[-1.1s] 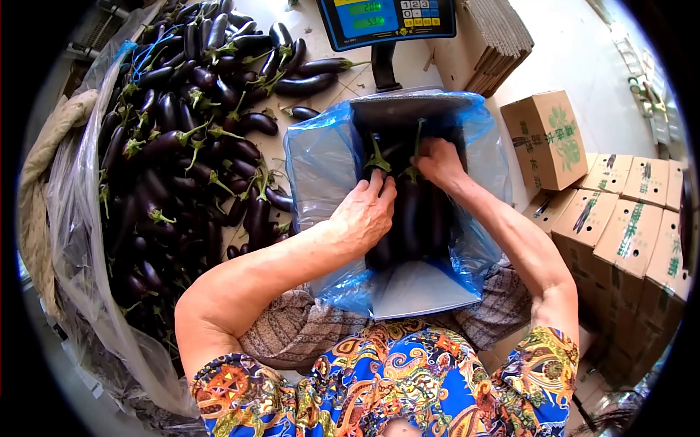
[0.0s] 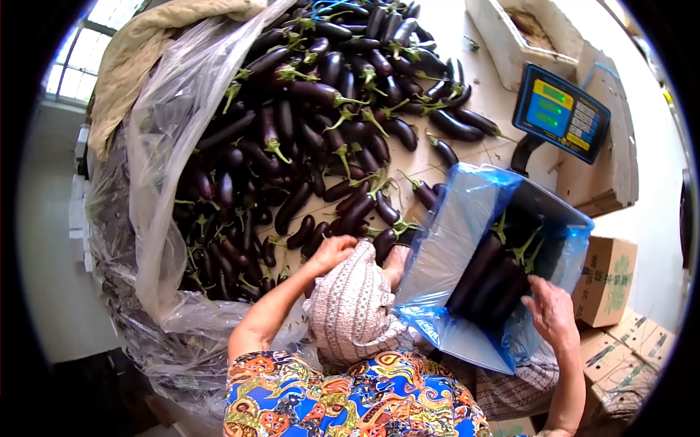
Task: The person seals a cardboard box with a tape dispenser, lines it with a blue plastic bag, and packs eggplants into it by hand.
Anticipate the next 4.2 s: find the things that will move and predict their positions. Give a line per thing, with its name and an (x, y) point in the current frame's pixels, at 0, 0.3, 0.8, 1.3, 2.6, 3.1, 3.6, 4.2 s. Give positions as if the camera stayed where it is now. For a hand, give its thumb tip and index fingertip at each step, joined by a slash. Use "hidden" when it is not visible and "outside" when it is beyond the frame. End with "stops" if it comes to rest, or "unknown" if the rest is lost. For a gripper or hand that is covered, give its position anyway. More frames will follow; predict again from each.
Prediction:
left hand: (357, 250)/(357, 244) (339, 275)/(337, 269) (303, 274)/(302, 270) (298, 280)/(293, 273) (354, 226)/(343, 202) (337, 226)/(330, 208) (364, 222)/(365, 210) (360, 230)/(362, 223)
right hand: (528, 301)/(533, 280) (516, 317)/(518, 292) (532, 285)/(533, 278) (546, 278)/(545, 274) (541, 285)/(538, 282) (539, 284)/(539, 277) (528, 278)/(528, 272) (543, 257)/(543, 251)

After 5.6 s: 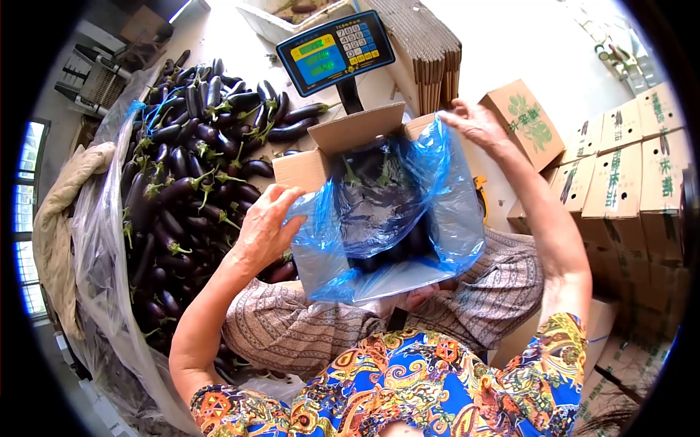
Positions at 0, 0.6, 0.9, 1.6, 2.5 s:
blue plastic bag: (385, 213) (376, 230) (384, 230) (394, 232) (372, 207)
left hand: (302, 220)/(301, 193) (359, 278)/(364, 264) (326, 298)/(310, 252) (344, 245)/(343, 227) (359, 265)/(373, 248)
right hand: (442, 114)/(451, 105) (424, 259)/(412, 247) (462, 260)/(470, 230) (463, 237)/(465, 197) (395, 256)/(365, 246)

